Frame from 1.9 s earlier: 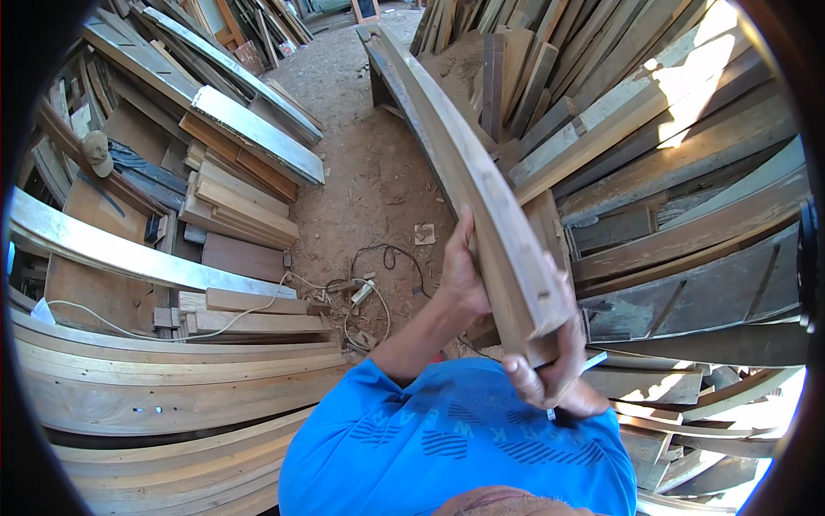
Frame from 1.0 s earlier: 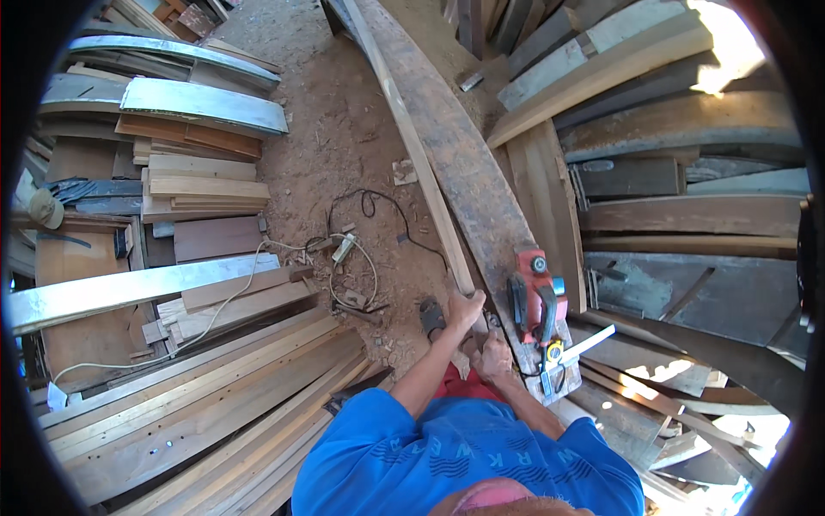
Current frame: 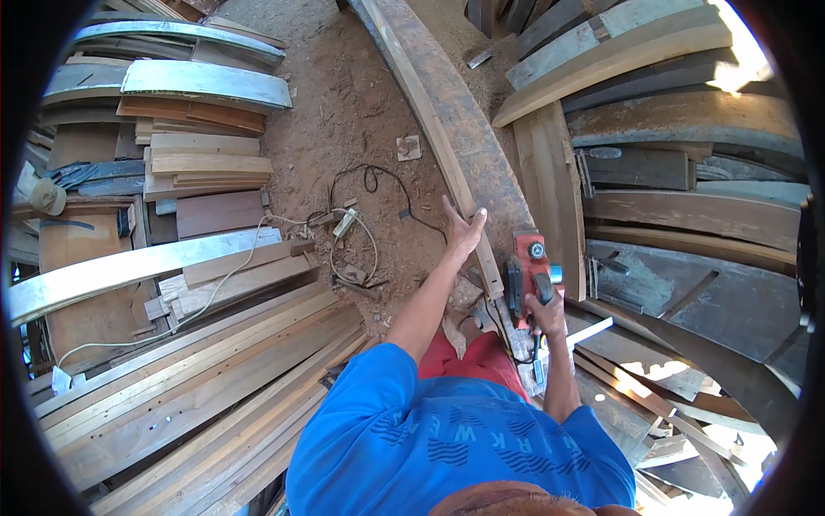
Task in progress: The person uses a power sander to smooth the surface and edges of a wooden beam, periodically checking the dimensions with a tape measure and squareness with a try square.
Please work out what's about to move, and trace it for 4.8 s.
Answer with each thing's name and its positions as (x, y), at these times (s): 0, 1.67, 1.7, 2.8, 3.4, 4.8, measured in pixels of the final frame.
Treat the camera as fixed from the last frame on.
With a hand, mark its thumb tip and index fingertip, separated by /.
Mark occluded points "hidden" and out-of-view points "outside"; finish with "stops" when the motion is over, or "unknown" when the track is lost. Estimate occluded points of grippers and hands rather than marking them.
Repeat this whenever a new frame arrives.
long wooden beam with notched end: (432, 135) (394, 67) (394, 67) (402, 89) (430, 140) (386, 177)
red electric planer (power sander): (532, 277) (419, 111) (416, 106) (426, 136) (386, 63) (521, 280)
left hand: (484, 215)/(445, 199) (421, 283)/(416, 278) (421, 280)/(417, 275) (498, 290)/(492, 266) (493, 287)/(477, 261) (425, 350)/(448, 299)
right hand: (529, 297)/(536, 291) (424, 113)/(430, 131) (422, 108)/(428, 125) (451, 175)/(456, 186) (411, 61)/(413, 79) (532, 257)/(529, 264)

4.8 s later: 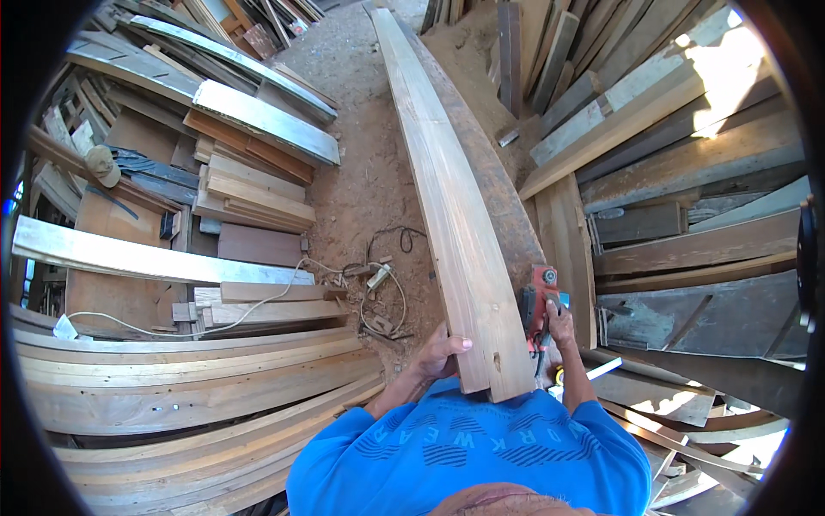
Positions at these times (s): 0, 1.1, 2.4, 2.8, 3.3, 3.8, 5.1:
long wooden beam with notched end: (451, 206) (492, 134) (413, 237) (423, 237) (416, 222) (427, 242) (420, 234)
yellow and black tape measure: (558, 375) (566, 370) (560, 271) (485, 267) (412, 292) (483, 268) (568, 272)
left hand: (466, 344)/(484, 313) (333, 208)/(427, 150) (385, 310)/(452, 297) (398, 289)/(406, 267) (402, 289)/(408, 271) (387, 278)/(388, 277) (391, 286)/(445, 269)
right hand: (549, 301)/(547, 309) (561, 370)/(572, 369) (589, 260)/(561, 250) (502, 249)/(491, 238) (414, 307)/(407, 258) (492, 276)/(472, 247) (565, 273)/(572, 254)

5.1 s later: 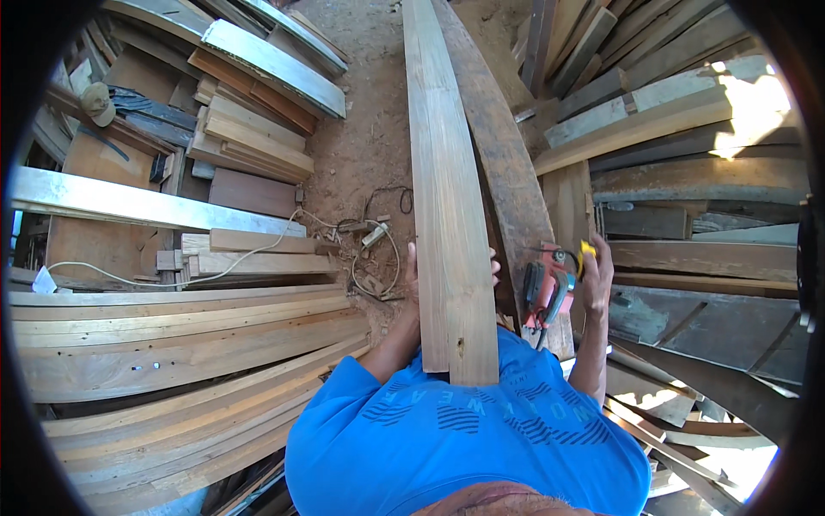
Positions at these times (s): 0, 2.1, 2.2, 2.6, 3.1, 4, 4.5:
long wooden beam with notched end: (447, 193) hidden hidden hidden (39, 323) (260, 160) (411, 114)
yellow and black tape measure: (586, 255) (539, 402) (539, 402) (539, 402) hidden hidden hidden

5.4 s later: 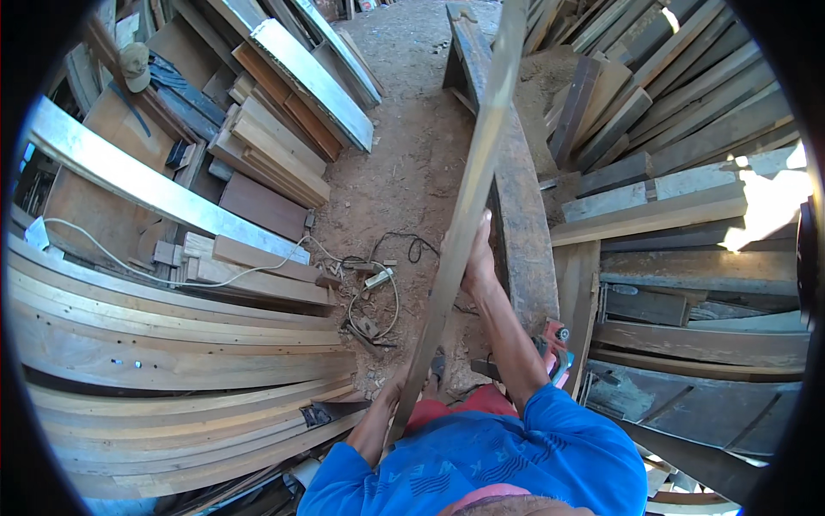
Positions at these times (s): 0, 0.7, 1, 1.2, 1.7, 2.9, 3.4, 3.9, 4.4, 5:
long wooden beam with notched end: (469, 206) (456, 236) (450, 233) (448, 232) (453, 241) (482, 263) (480, 270) stops
yellow and black tape measure: hidden hidden hidden hidden hidden (535, 422) (568, 415) (468, 386) (494, 362) (494, 361)
left hand: (419, 356)/(432, 365) (397, 390)/(418, 401) (394, 388)/(416, 399) (399, 381)/(420, 392) (429, 286)/(433, 298) (451, 367)/(427, 342) (423, 345)/(413, 336) (455, 382)/(456, 383) (427, 346)/(425, 346) (428, 345)/(425, 347)
right hand: (489, 212)/(451, 222) (467, 262)/(440, 278) (466, 243)/(441, 255) (463, 234)/(443, 243) (432, 364)/(425, 364) (523, 423)/(546, 409) (577, 407)/(568, 397) (462, 387)/(470, 366) (491, 372)/(489, 352) (488, 372)/(489, 352)

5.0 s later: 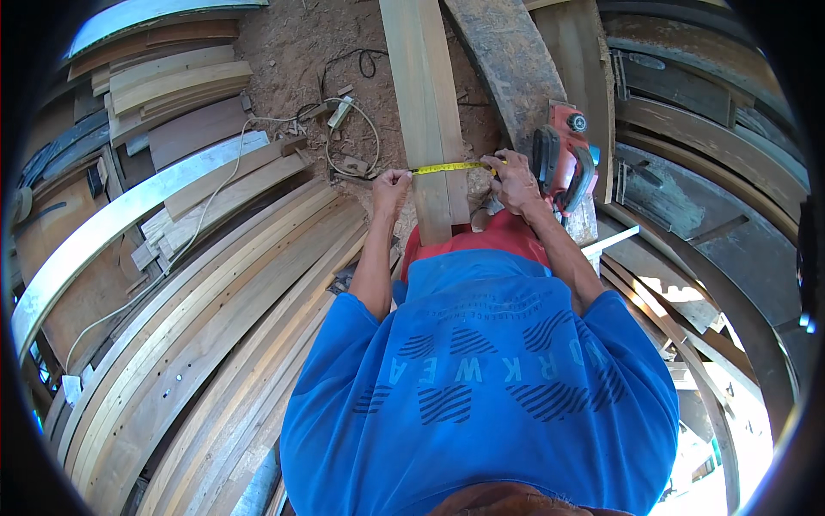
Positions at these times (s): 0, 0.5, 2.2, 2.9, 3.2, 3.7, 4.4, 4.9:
long wooden beam with notched end: (420, 71) (420, 71) (433, 47) (407, 60) (422, 19) (434, 11) outside hidden
yellow and black tape measure: (496, 169) (496, 168) (587, 227) (574, 235) stops
left hand: (410, 172)/(408, 174) (409, 174)/(408, 175) (421, 180)/(422, 178) (425, 196)/(401, 201) (436, 188)/(426, 196) (485, 177)/(487, 177) (490, 124)/(581, 129) unknown
right hand: (494, 183)/(486, 159) (494, 183)/(484, 159) (577, 223)/(592, 215) (472, 209)/(481, 191) (455, 199)/(462, 195) (488, 202)/(510, 187) (616, 219)/(596, 112) unknown

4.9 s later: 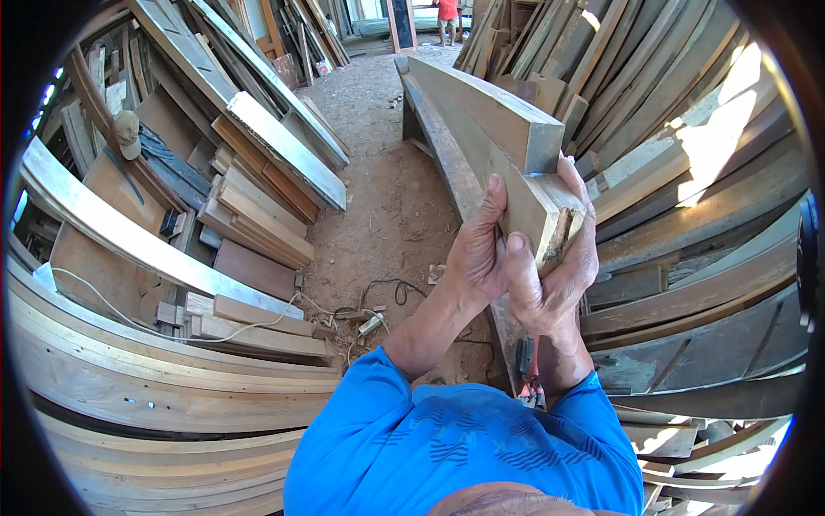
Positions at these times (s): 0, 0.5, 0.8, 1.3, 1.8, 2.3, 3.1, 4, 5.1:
long wooden beam with notched end: (490, 129) (451, 130) (435, 124) (460, 149) (481, 222) (485, 235) (492, 266) (501, 266) (498, 255)
red electric planer (power sander): (528, 368) (528, 368) (528, 368) (528, 368) (528, 368) (528, 368) (550, 349) (529, 341) (519, 301)
left hand: (481, 182)/(527, 168) (441, 192)/(493, 182) (435, 195)/(484, 185) (448, 216)/(495, 204) (483, 318)/(510, 325) (510, 325)/(481, 312) (504, 318)/(477, 300) (508, 443)/(516, 437) (456, 412)/(455, 403)
right hand: (521, 241)/(569, 165) (474, 250)/(532, 172) (465, 248)/(525, 172) (478, 282)/(537, 208) (493, 348)/(515, 331) (504, 369)/(512, 360) (542, 354)/(544, 359) (528, 352)/(525, 361) (510, 302)/(510, 318)

